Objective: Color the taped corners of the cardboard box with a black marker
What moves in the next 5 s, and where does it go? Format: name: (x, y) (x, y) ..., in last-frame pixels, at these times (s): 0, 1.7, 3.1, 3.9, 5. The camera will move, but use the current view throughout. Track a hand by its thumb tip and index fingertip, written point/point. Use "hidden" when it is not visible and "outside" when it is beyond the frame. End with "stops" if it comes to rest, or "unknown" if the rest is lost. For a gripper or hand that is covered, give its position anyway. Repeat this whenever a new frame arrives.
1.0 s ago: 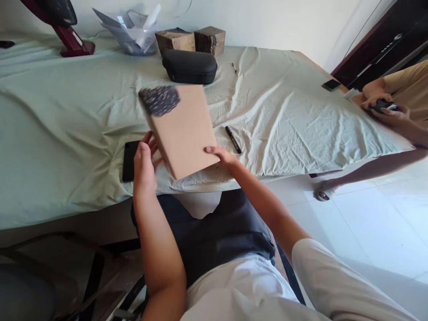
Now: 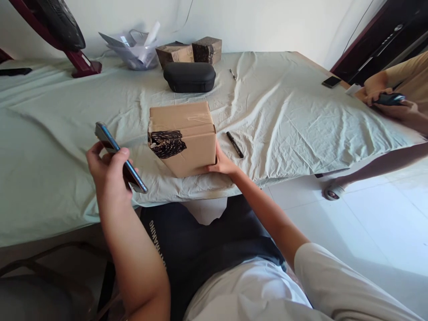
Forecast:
cardboard box with blackened corner: (183, 139) (197, 134) (197, 132) (201, 136) (195, 133)
black smartphone: (121, 158) (147, 160) stops
left hand: (126, 155)/(105, 144) (163, 159)/(140, 148) (170, 151)/(177, 137) (176, 156)/(182, 156) (185, 158)/(180, 150)
right hand: (205, 171)/(209, 130) (212, 159)/(210, 135) unknown

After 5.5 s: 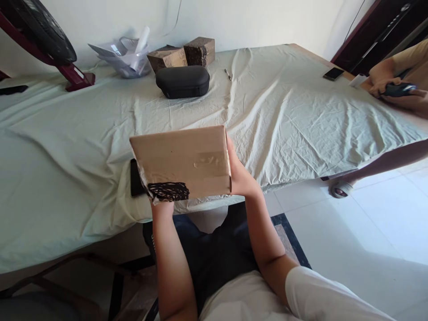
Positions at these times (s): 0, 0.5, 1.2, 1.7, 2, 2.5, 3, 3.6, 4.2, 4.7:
cardboard box with blackened corner: (183, 163) (200, 175) (183, 178) (181, 179) (187, 173) (186, 170) (188, 171) (189, 170) (196, 181) (194, 178)
black marker pen: (233, 154) (233, 154) (233, 154) (233, 154) (233, 154) (230, 146) (233, 148) (257, 105) (141, 113) (158, 126)
right hand: (206, 198)/(216, 129) (232, 155)/(212, 156) (214, 178)/(202, 158) (212, 177)/(200, 156) (221, 150)/(210, 141) (228, 145)/(226, 146) (234, 153)/(237, 136) (234, 113)/(227, 109) (141, 161)/(159, 153) (149, 165)/(173, 161)

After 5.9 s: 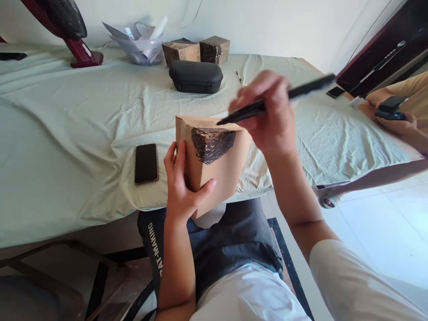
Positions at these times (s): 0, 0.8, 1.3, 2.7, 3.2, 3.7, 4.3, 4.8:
cardboard box with blackened corner: (213, 163) (197, 164) (196, 164) (182, 165) (170, 160) (158, 156) (200, 128) (202, 125)
black marker pen: (276, 100) (248, 153) (235, 145) (235, 137) (237, 139) (244, 147) stops
left hand: (215, 181)/(183, 142) (192, 175)/(161, 142) (190, 174)/(161, 142) (175, 176)/(150, 150) unknown
right hand: (264, 89)/(238, 119) (251, 159)/(245, 150) (234, 150)/(238, 140) (233, 137)/(233, 137) (232, 139)/(235, 142) (229, 139)/(233, 140) (220, 154)/(212, 128) (222, 148)/(217, 128)

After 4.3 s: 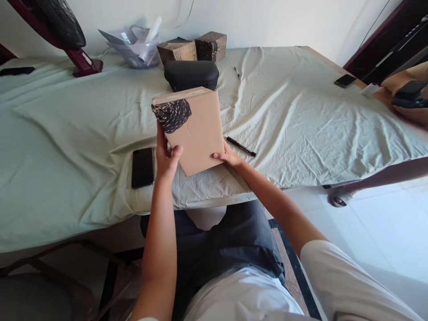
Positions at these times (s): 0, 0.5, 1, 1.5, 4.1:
cardboard box with blackened corner: (191, 130) (193, 126) (197, 123) (190, 128) (197, 153)
black smartphone: (142, 168) (143, 163) (116, 167) (130, 145) (125, 193)
left hand: (179, 149)/(165, 124) (158, 166)/(131, 162) (125, 161)/(115, 163) (155, 148)/(119, 144) (175, 194)/(163, 177)
right hand: (213, 157)/(206, 129) (215, 150)/(211, 129) (215, 150)/(217, 124) (211, 155)/(216, 123) (242, 155)/(224, 175)

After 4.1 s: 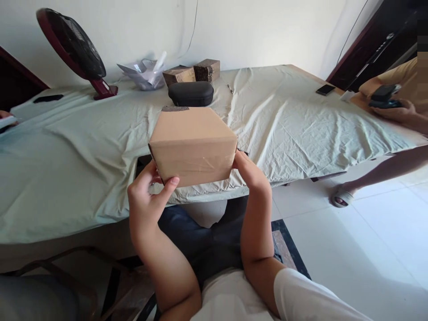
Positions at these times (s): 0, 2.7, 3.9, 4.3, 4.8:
cardboard box with blackened corner: (193, 145) (208, 152) (190, 164) (190, 164) (194, 163)
black marker pen: (243, 153) hidden (226, 144) (230, 148) (250, 146)
left hand: (176, 177)/(167, 166) (195, 175)/(182, 146) (184, 175)/(162, 149) (185, 177)/(161, 149) (199, 174)/(163, 143)
right hand: (226, 144)/(215, 164) (221, 167)/(218, 142) (226, 145)/(227, 146) (235, 151)/(226, 143) (235, 141)/(229, 140)

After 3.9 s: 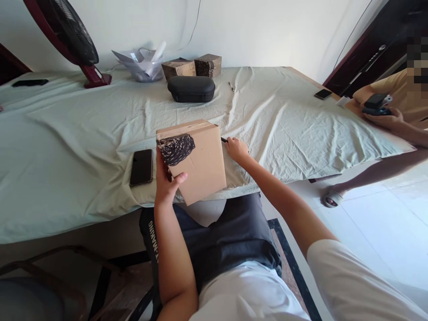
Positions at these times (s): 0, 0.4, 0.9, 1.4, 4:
cardboard box with blackened corner: (193, 161) (193, 162) (198, 160) (189, 150) (173, 160)
black marker pen: (227, 142) (231, 146) (258, 145) (244, 161) (223, 145)
left hand: (187, 172)/(163, 144) (188, 174)/(162, 144) (203, 171)/(166, 138) (208, 174)/(178, 137) (174, 173)/(133, 144)
right hand: (227, 143)/(227, 144) (237, 149)/(228, 141) (251, 138)/(241, 137) (216, 161)/(213, 159) (219, 145)/(218, 143)

